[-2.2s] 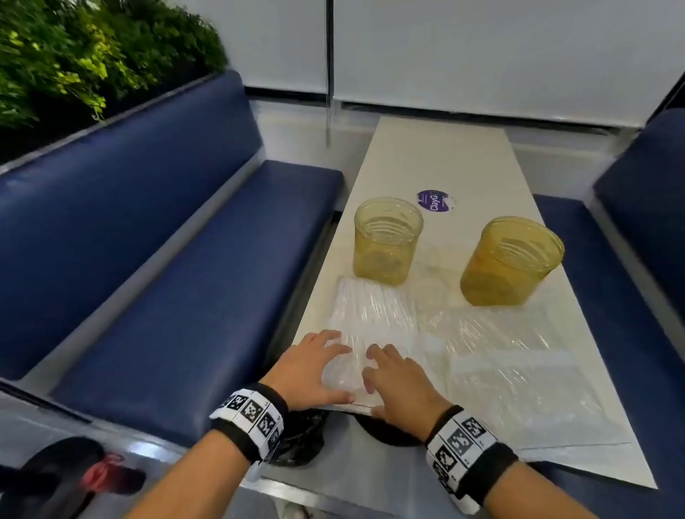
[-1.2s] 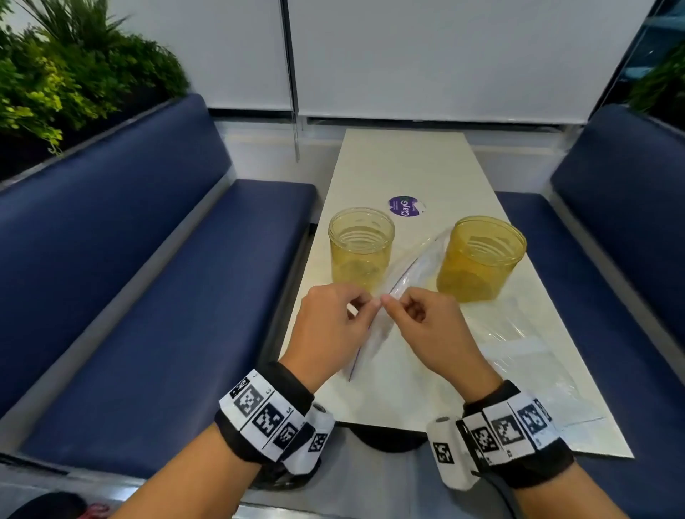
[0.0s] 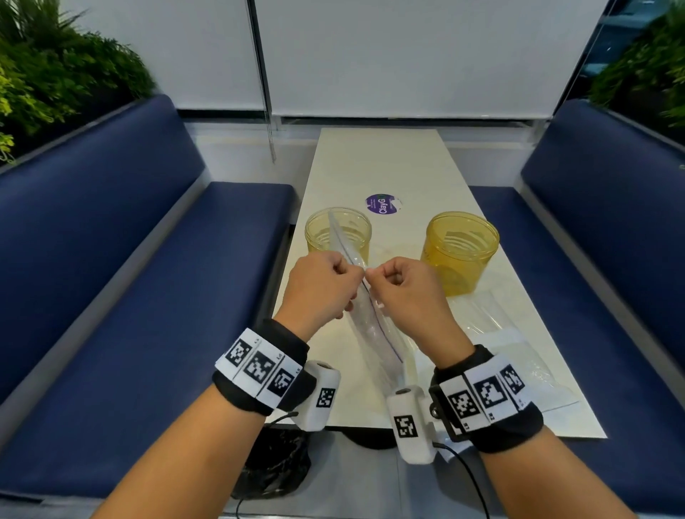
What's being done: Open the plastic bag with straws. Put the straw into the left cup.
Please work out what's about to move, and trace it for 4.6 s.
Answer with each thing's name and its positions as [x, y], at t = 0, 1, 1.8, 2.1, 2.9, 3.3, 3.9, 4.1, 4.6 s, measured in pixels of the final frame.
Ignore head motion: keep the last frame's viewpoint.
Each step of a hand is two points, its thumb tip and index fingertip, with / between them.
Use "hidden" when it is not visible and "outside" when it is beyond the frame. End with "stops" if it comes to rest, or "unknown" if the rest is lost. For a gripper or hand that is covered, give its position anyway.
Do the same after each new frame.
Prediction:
clear zip bag of straws: [375, 321] [366, 322] [350, 307] [350, 313] [338, 308] [343, 310] [319, 338] [309, 325] [293, 316]
bunch of wrapped straws: hidden hidden hidden hidden [312, 246] [306, 243] [304, 198] [322, 108] [330, 192]
left hand: [354, 271]/[350, 287] [318, 273]/[337, 274] [301, 266]/[323, 242] [309, 262]/[323, 244] [353, 252]/[336, 244] [333, 255]/[331, 251] [331, 287]/[298, 266] [302, 296]/[285, 274] [265, 287]/[262, 275]
right hand: [367, 267]/[370, 282] [414, 264]/[396, 255] [372, 232]/[385, 236] [328, 270]/[344, 261] [287, 205]/[301, 202] [281, 243]/[307, 244] [291, 117]/[316, 137] [335, 11]/[351, 43] [318, 147]/[331, 146]

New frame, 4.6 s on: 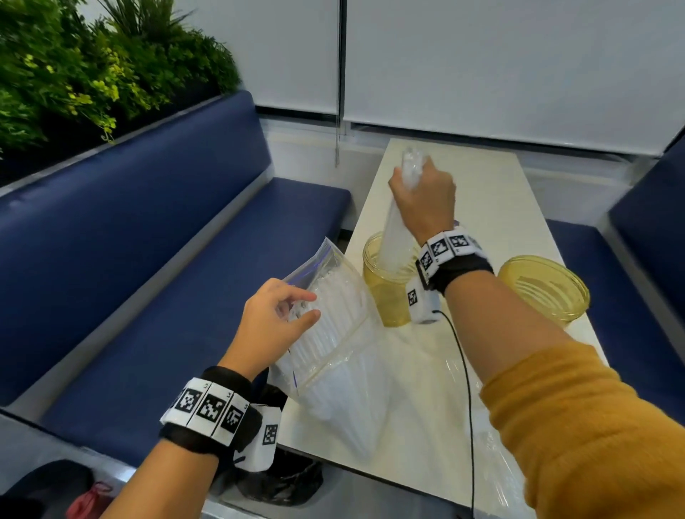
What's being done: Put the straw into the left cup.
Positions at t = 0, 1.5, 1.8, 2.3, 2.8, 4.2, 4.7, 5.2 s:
clear zip bag of straws: [340, 348] [352, 373] [347, 376] [347, 381] [346, 395] [339, 363] [338, 358] [344, 355]
bunch of wrapped straws: [401, 219] [389, 249] [389, 249] [389, 249] [389, 249] hidden hidden hidden
bunch of wrapped straws: hidden hidden [333, 305] [311, 274] [321, 276] [416, 147] [418, 215] hidden
left hand: [317, 311]/[316, 296] [310, 291]/[322, 272] [359, 325]/[339, 285] [343, 286]/[345, 287] [363, 311]/[340, 303] [323, 301]/[311, 303] [326, 288]/[320, 295] [320, 293]/[333, 276]
right hand: [397, 170]/[410, 169] [321, 321]/[325, 305] [318, 278]/[325, 274] [268, 284]/[315, 272] [298, 232]/[320, 253] [394, 123]/[398, 140] [381, 210]/[405, 196] [407, 213]/[401, 227]

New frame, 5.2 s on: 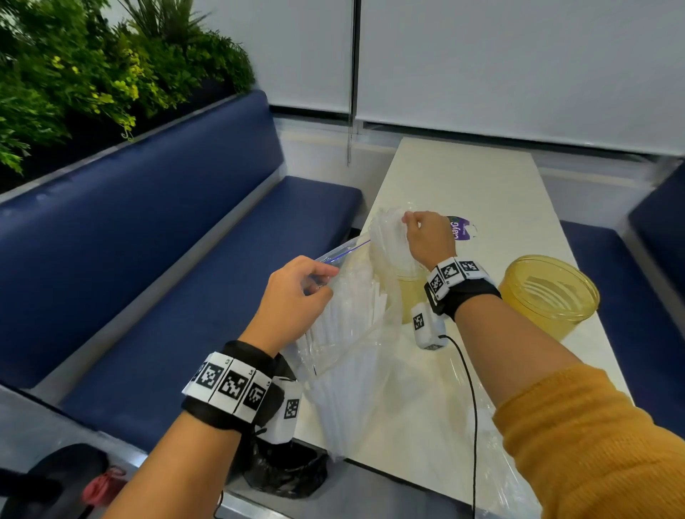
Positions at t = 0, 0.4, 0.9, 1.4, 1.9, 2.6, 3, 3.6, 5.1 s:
clear zip bag of straws: [346, 348] [344, 349] [335, 363] [337, 360] [348, 372] [350, 383] [348, 377] [345, 368] [341, 368]
bunch of wrapped straws: hidden hidden hidden hidden [322, 283] [318, 250] [441, 102] [404, 239] hidden
left hand: [324, 287]/[337, 270] [313, 286]/[338, 260] [307, 286]/[339, 269] [302, 289]/[324, 263] [357, 295]/[343, 285] [343, 293]/[320, 316] [330, 294]/[331, 300] [328, 283]/[334, 288] [317, 296]/[344, 275]
right hand: [413, 211]/[408, 225] [343, 210]/[353, 225] [302, 323]/[321, 282] [314, 318]/[315, 318] [307, 238]/[320, 242] [300, 212]/[321, 243] [432, 56]/[433, 106] [387, 230]/[413, 233] [336, 339]/[352, 333]

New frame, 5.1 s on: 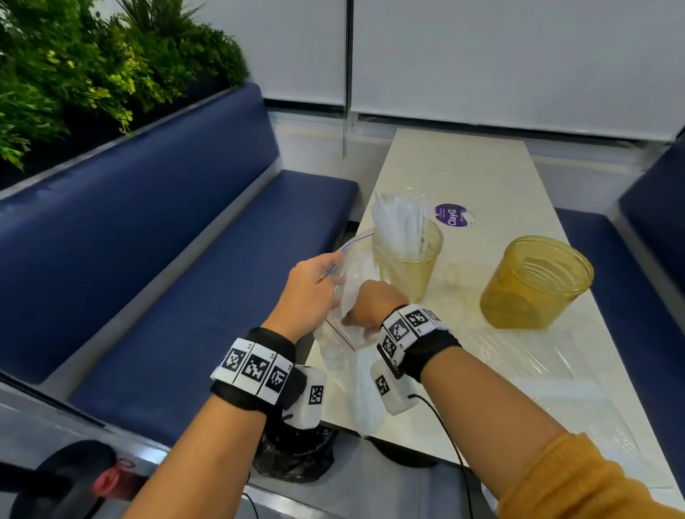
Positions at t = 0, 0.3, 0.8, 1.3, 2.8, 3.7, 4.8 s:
clear zip bag of straws: [353, 345] [353, 342] [363, 354] [368, 364] [360, 342] [376, 328] [371, 341]
bunch of wrapped straws: hidden hidden [341, 267] [338, 254] [437, 164] hidden hidden
left hand: [328, 277]/[352, 256] [329, 273]/[352, 257] [377, 291]/[351, 274] [358, 271]/[349, 293] [349, 265]/[349, 267] [352, 272]/[362, 252] [353, 286]/[344, 258]
right hand: [345, 320]/[360, 314] [355, 310]/[362, 316] [327, 247]/[341, 259] [308, 170]/[317, 162] [446, 103]/[452, 130] [388, 195]/[394, 199] [367, 279]/[382, 286]

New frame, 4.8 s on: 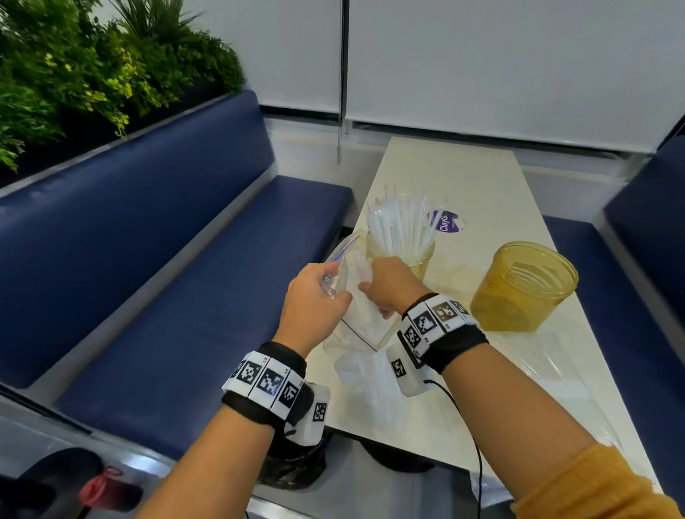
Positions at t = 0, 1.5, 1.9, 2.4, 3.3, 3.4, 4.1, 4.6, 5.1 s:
clear zip bag of straws: [364, 342] [361, 349] [358, 356] [364, 349] [357, 337] [358, 336] [365, 339] [370, 349] [361, 356]
bunch of wrapped straws: hidden [330, 259] [329, 240] [430, 116] [415, 208] [413, 210] hidden hidden hidden
left hand: [347, 288]/[338, 261] [343, 268]/[350, 272] [346, 270]/[349, 276] [355, 280]/[347, 282] [344, 273]/[345, 278] [346, 272]/[347, 276] [340, 275]/[351, 262] [349, 284]/[362, 264] [340, 289]/[352, 270]
right hand: [361, 282]/[375, 289] [289, 238]/[319, 208] [311, 224]/[316, 254] [440, 23]/[429, 73] [398, 185]/[416, 169] [404, 179]/[426, 147] [391, 180]/[393, 175] [364, 298]/[378, 287] [365, 312]/[376, 316]

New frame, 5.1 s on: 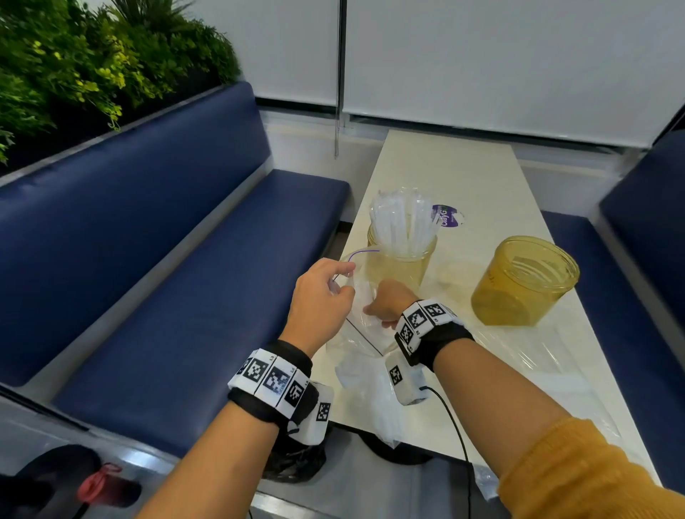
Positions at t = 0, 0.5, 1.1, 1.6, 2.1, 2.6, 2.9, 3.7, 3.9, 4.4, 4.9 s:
clear zip bag of straws: [366, 351] [375, 333] [384, 345] [382, 339] [375, 331] [374, 332] [375, 334] [372, 345] [372, 334] [375, 319] [378, 340]
bunch of wrapped straws: hidden hidden [349, 242] [444, 103] [404, 208] hidden hidden hidden hidden hidden hidden
bunch of wrapped straws: hidden hidden hidden hidden hidden hidden hidden [366, 306] [363, 292] [363, 276] [367, 250]
left hand: [345, 284]/[356, 264] [364, 287]/[350, 260] [363, 267]/[365, 276] [359, 277]/[351, 272] [359, 269]/[354, 262] [346, 277]/[359, 259] [352, 279]/[365, 254] [343, 285]/[357, 260] [361, 292]/[344, 259] [360, 290]/[336, 239] [390, 299]/[359, 249]
right hand: [368, 307]/[379, 310] [367, 275]/[378, 276] [334, 234]/[340, 243] [440, 83]/[438, 101] [396, 204]/[404, 190] [387, 202]/[387, 186] [374, 247]/[378, 240] [361, 321]/[370, 320] [355, 307]/[365, 303] [359, 291]/[361, 285] [350, 224]/[344, 220]

